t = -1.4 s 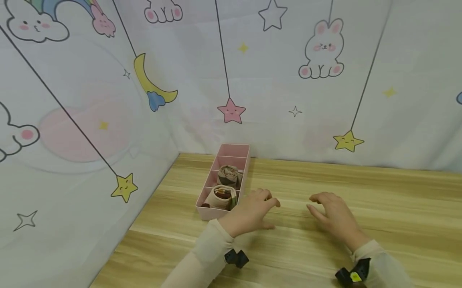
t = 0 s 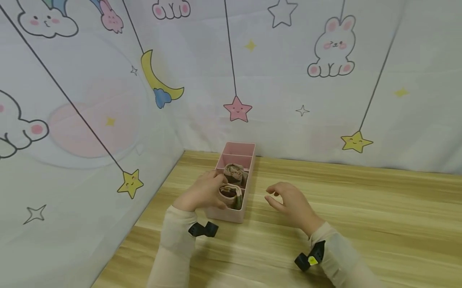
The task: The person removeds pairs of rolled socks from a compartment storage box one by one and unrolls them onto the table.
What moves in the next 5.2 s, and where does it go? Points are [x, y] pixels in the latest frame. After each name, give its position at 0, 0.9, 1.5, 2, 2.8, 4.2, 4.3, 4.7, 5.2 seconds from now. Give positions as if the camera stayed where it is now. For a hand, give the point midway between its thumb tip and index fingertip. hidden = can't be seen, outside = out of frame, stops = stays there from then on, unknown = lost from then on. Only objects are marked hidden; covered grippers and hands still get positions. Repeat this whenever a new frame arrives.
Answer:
beige striped sock with green toe: [231, 196] [225, 195] [223, 196] [223, 195] [233, 188] [270, 198] [270, 201] [273, 212] [277, 211]
beige striped sock with green toe: [231, 196] [225, 195] [223, 196] [223, 195] [233, 188] [270, 198] [270, 201] [273, 212] [277, 211]
left hand: [223, 195] [212, 195] [212, 196] [213, 196] [219, 192] [244, 193] [246, 195] [254, 202] [262, 208]
right hand: [261, 194] [226, 191] [224, 196] [224, 191] [236, 180] [275, 191] [275, 194] [277, 203] [282, 202]

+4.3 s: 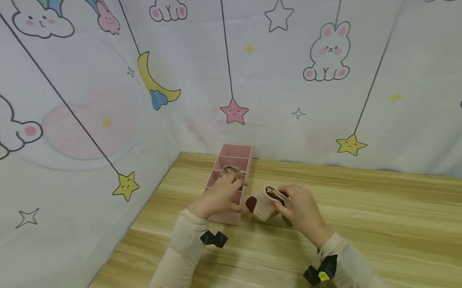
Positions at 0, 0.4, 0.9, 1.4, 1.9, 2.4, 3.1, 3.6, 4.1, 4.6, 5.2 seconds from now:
beige striped sock with green toe: [266, 203] [269, 215] [274, 214] [283, 212] [285, 210] [284, 209] [281, 209] [278, 214] [274, 220] [273, 218] [269, 215]
beige striped sock with green toe: [266, 203] [269, 215] [274, 214] [283, 212] [285, 210] [284, 209] [281, 209] [278, 214] [274, 220] [273, 218] [268, 212]
left hand: [242, 197] [251, 204] [258, 210] [268, 213] [272, 211] [271, 208] [269, 212] [264, 210] [258, 216] [258, 210] [259, 206]
right hand: [271, 196] [273, 205] [279, 204] [285, 203] [284, 200] [282, 204] [278, 208] [275, 214] [269, 220] [269, 213] [264, 216]

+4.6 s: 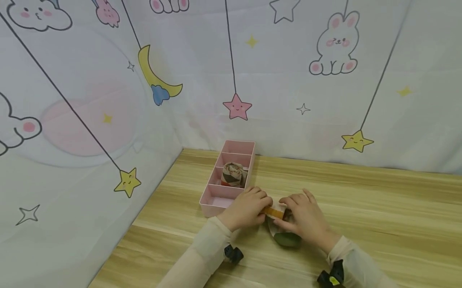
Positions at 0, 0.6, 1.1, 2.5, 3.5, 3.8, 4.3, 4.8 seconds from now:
beige striped sock with green toe: [276, 216] [272, 210] [269, 207] [273, 198] [277, 193] [277, 192] [277, 190] [279, 187]
left hand: [261, 208] [263, 204] [274, 234] [271, 238] stops
right hand: [272, 211] [268, 214] [270, 211] [275, 196] [279, 189] [279, 190] [277, 192] [282, 184]

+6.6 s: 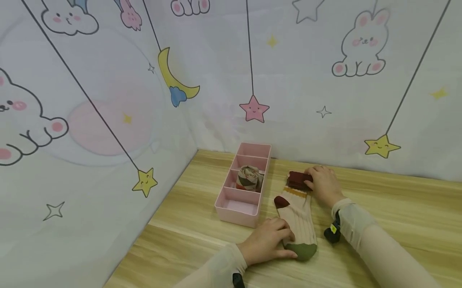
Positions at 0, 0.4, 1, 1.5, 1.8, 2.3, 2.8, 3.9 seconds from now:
beige striped sock with green toe: [297, 214] [297, 214] [297, 214] [297, 212] [295, 209] [297, 209] [296, 208] [303, 203]
beige striped sock with green toe: [298, 181] hidden hidden hidden hidden hidden hidden [306, 209]
right hand: [299, 176] [297, 180] [297, 178] [299, 173] [300, 170] [300, 165] [299, 166] [310, 157]

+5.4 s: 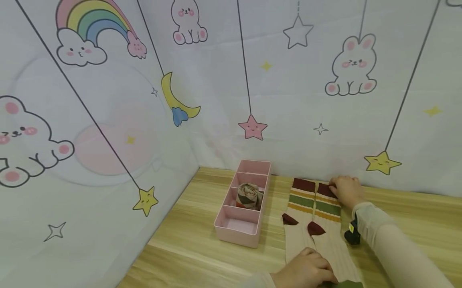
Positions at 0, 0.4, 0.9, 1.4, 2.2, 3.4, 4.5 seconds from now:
beige striped sock with green toe: [328, 230] [332, 249] stops
rolled brown argyle socks: [248, 196] [248, 196] [248, 196] [248, 196] [248, 196] [246, 195] [264, 183]
left hand: [328, 281] [323, 273] [301, 249] [275, 229] [238, 216] [228, 215] [244, 209]
right hand: [323, 185] [324, 182] [318, 183] [300, 181] [259, 186] [244, 194] [262, 182]

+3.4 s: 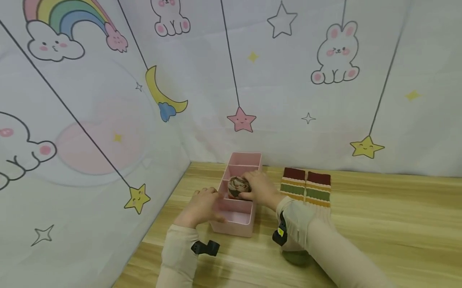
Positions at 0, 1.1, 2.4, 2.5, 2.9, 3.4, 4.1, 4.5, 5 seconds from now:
rolled brown argyle socks: [239, 187] [256, 175] [305, 200] [309, 200] [324, 207] [337, 218] [350, 228] [354, 230] [363, 231]
left hand: [222, 208] [237, 201] [277, 208] [280, 210] [292, 217] [304, 224] [320, 232] [328, 236] [344, 236]
right hand: [236, 187] [254, 173] [302, 194] [305, 195] [320, 203] [334, 213] [351, 221] [357, 222] [364, 225]

